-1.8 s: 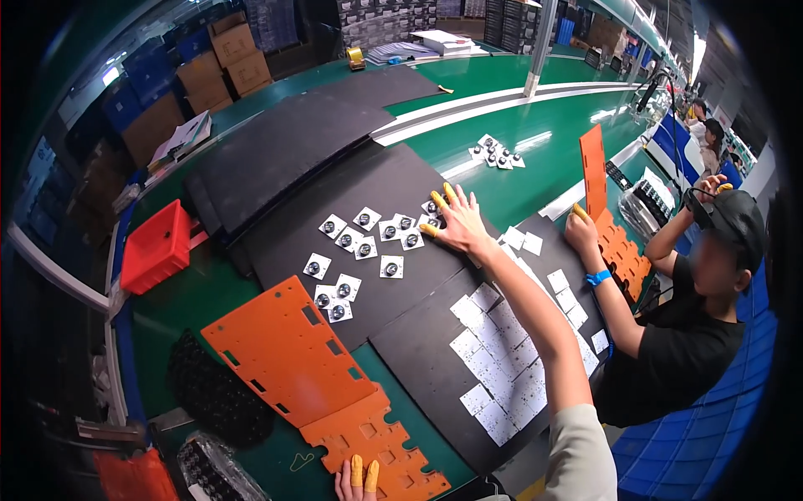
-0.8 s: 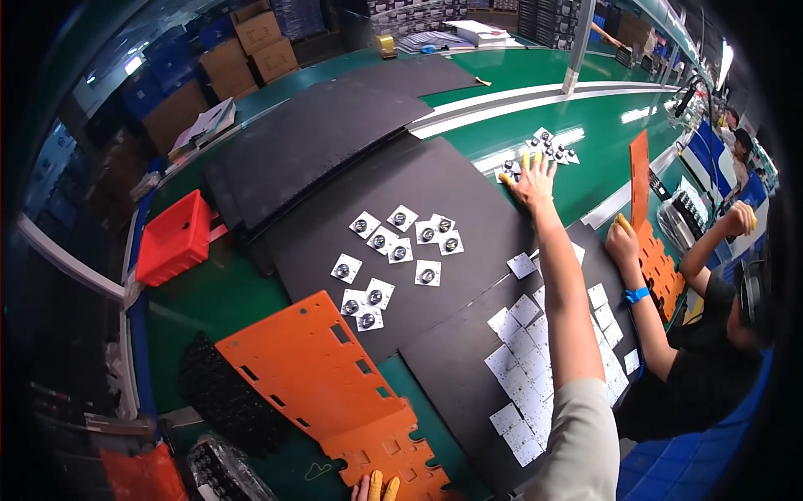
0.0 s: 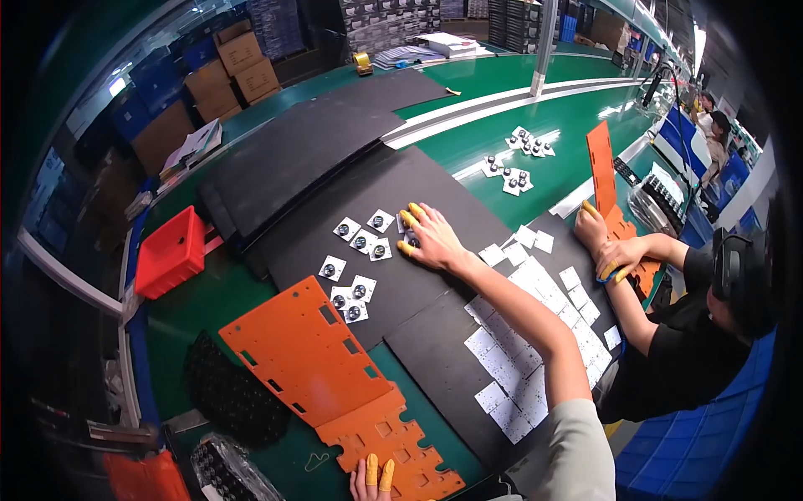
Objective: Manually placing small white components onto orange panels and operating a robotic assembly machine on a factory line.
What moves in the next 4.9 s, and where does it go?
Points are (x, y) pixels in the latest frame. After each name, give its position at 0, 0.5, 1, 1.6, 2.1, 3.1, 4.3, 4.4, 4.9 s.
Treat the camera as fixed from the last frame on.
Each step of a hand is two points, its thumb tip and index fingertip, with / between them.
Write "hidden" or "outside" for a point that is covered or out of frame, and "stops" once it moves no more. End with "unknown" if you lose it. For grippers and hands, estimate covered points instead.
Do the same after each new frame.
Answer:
bunch of white boards with black lenses: (409, 232) (483, 178) (542, 157) stops
bunch of white boards with black lenses: (365, 235) (365, 235) (354, 232) (427, 195) (473, 173) (508, 168) stops
left hand: (430, 499)/(391, 461) (408, 491)/(392, 463) (428, 499)/(389, 463) (426, 496)/(391, 462) (424, 496)/(388, 463) (429, 499)/(391, 462) stops
right hand: (401, 243)/(406, 209) (467, 182)/(481, 165) (357, 271)/(339, 232) (423, 191)/(422, 174) (445, 174)/(454, 153) (436, 185)/(440, 168) (473, 274)/(482, 247) (480, 277)/(490, 251) (475, 197)/(488, 199)

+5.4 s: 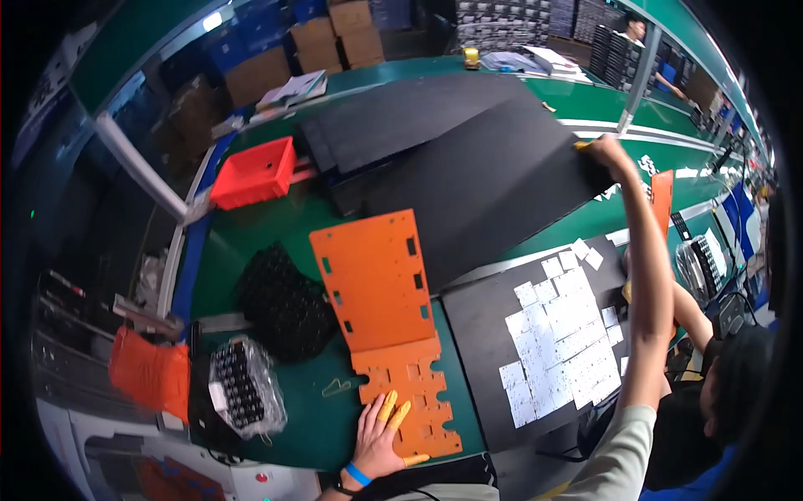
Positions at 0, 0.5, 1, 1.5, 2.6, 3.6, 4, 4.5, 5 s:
black foam sheet: (483, 188) (594, 98) (399, 117) stops
handful of white square boards: hidden hidden hidden hidden hidden (448, 405) (437, 385) (436, 395) (460, 403)
left hand: (434, 455)/(417, 402) (429, 452)/(409, 405) (411, 436)/(409, 410) (426, 454)/(410, 410) (419, 415)/(424, 384) (444, 365)/(470, 371) (435, 362)/(454, 363) (437, 371)/(452, 365) (455, 378)/(478, 384)
right hand: (601, 143)/(608, 140) (675, 45)/(679, 53) (509, 91)/(516, 96) (483, 120)/(489, 109) (485, 396)/(487, 383) (469, 412)/(474, 396) (486, 422)/(517, 395) (487, 435)/(488, 423) (516, 416)/(539, 397)

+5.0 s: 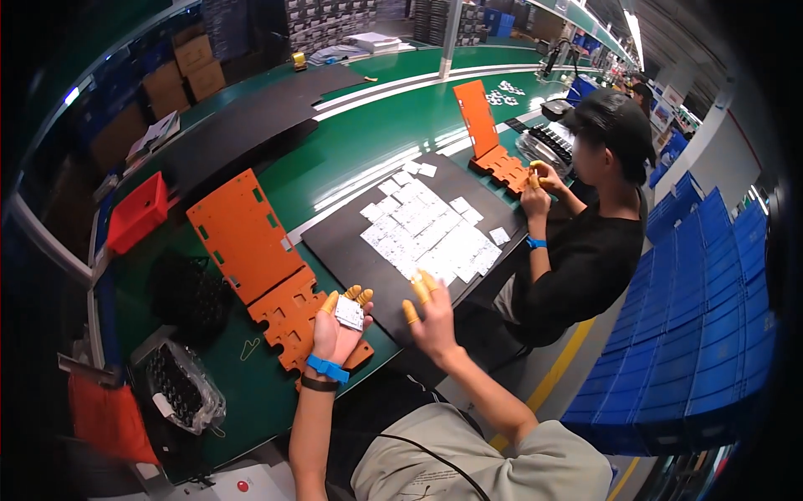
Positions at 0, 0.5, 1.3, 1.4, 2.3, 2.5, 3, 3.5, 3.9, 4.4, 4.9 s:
handful of white square boards: (350, 312) (354, 317) (355, 315) (353, 316) (348, 312) (346, 310) (349, 307) (339, 311) (337, 315) (304, 345) (244, 382)
left hand: (336, 292)/(356, 287) (344, 293)/(356, 285) (340, 296)/(359, 291) (338, 296)/(354, 289) (331, 294)/(344, 289) (328, 291)/(344, 282) (332, 293)/(344, 282) (326, 293)/(339, 282) (315, 294)/(337, 287) (286, 325)/(296, 320) (229, 375)/(233, 356)
right hand: (405, 304)/(413, 277) (396, 343)/(392, 322) (389, 296)/(408, 266) (378, 322)/(390, 286) (370, 321)/(374, 288) (380, 308)/(377, 296) (367, 283)/(379, 250) (371, 298)/(369, 287) (358, 261)/(356, 245) (357, 290)/(354, 279) (251, 379)/(234, 371)

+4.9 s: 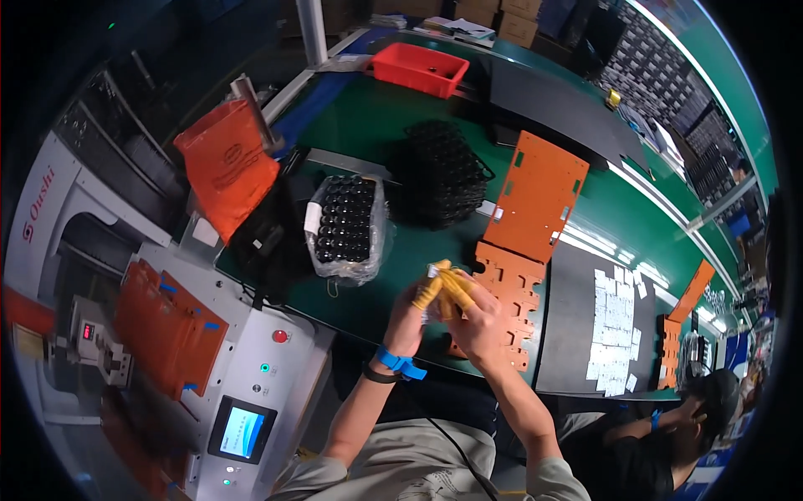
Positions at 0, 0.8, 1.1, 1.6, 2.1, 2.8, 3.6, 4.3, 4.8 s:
handful of white square boards: (430, 291) (342, 314) (332, 321) (344, 341) (357, 339) (431, 317) (426, 311) (365, 334) (373, 331)
white square board: hidden (344, 297) (341, 310) (359, 325) (372, 324) (537, 284) stops
small black lens: hidden (374, 180) (355, 300) (375, 323) (384, 326) hidden hidden hidden hidden
left hand: (432, 274)/(443, 263) (325, 308)/(339, 287) (335, 324)/(332, 293) (377, 337)/(349, 303) (385, 338)/(365, 304) (452, 310)/(451, 298) (413, 288)/(430, 289) (351, 316)/(367, 307) (361, 312)/(380, 302)
right hand: (444, 297)/(446, 279) (367, 181)/(378, 175) (360, 310)/(355, 291) (387, 332)/(378, 311) (411, 345)/(402, 328) (543, 286)/(545, 293) (542, 286)/(555, 295) (369, 185)/(371, 171) (364, 179)/(361, 175)

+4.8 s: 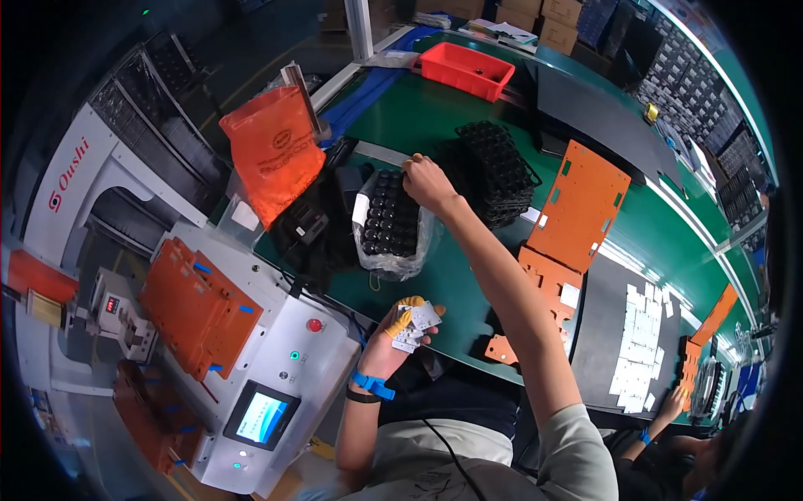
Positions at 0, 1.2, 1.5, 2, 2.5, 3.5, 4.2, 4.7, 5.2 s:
handful of white square boards: (412, 328) (448, 311) (453, 312) (456, 316) (496, 323) (405, 323) (401, 328) (417, 324) (435, 330)
white square board: hidden (467, 304) (470, 300) (476, 303) (560, 318) (565, 322) stops
white square board: hidden hidden hidden hidden hidden hidden hidden (439, 313) (455, 316)
left hand: (402, 308)/(421, 300) (462, 307)/(462, 286) (469, 309)/(470, 288) (467, 309)/(473, 289) (510, 319)/(510, 306) (392, 304)/(419, 298) (393, 307)/(409, 295) (417, 311)/(435, 290) (438, 313)/(452, 303)
right hand: (411, 176)/(408, 172) (483, 307)/(478, 295) (489, 314)/(487, 297) (488, 318)/(490, 301) (556, 323)/(565, 316) (431, 268)/(435, 261) (391, 247)/(402, 242) (461, 318)/(454, 301) (475, 327)/(469, 307)

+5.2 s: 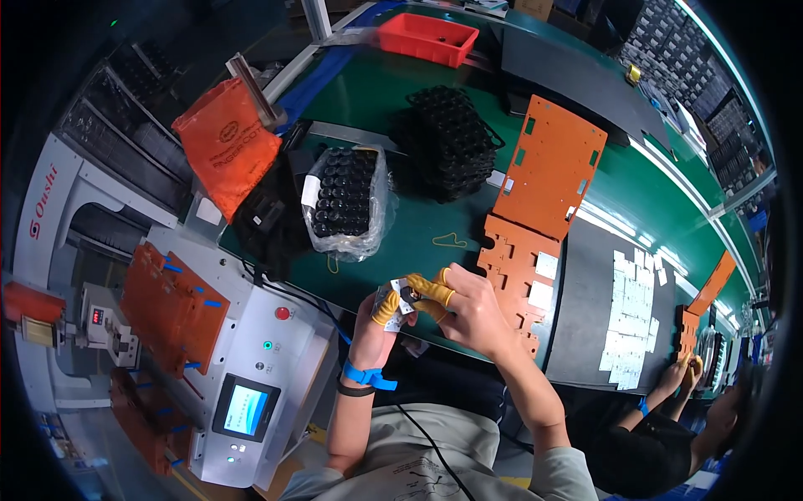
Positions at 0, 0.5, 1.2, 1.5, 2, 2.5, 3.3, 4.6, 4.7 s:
handful of white square boards: (390, 312) (400, 316) (407, 304) (442, 306) (447, 295) (438, 296) (356, 328) (399, 318) (403, 320)
white square board: (401, 297) (413, 301) (426, 291) (469, 295) (537, 330) (528, 326) stops
small black lens: (409, 294) (421, 303) (434, 292) (473, 301) hidden hidden hidden hidden hidden
left hand: (390, 294)/(408, 281) (396, 296)/(417, 288) (421, 295)/(425, 280) (464, 303)/(458, 280) (454, 281)/(466, 276) (431, 272)/(457, 271) (340, 308)/(360, 301) (404, 308)/(415, 289) (405, 306)/(420, 293)
right hand: (432, 306)/(422, 285) (438, 315)/(432, 294) (448, 320)/(448, 298) (470, 321)/(479, 297) (545, 332)/(542, 336) (538, 328)/(537, 334) (338, 221)/(350, 210) (437, 315)/(431, 296) (444, 315)/(439, 297)

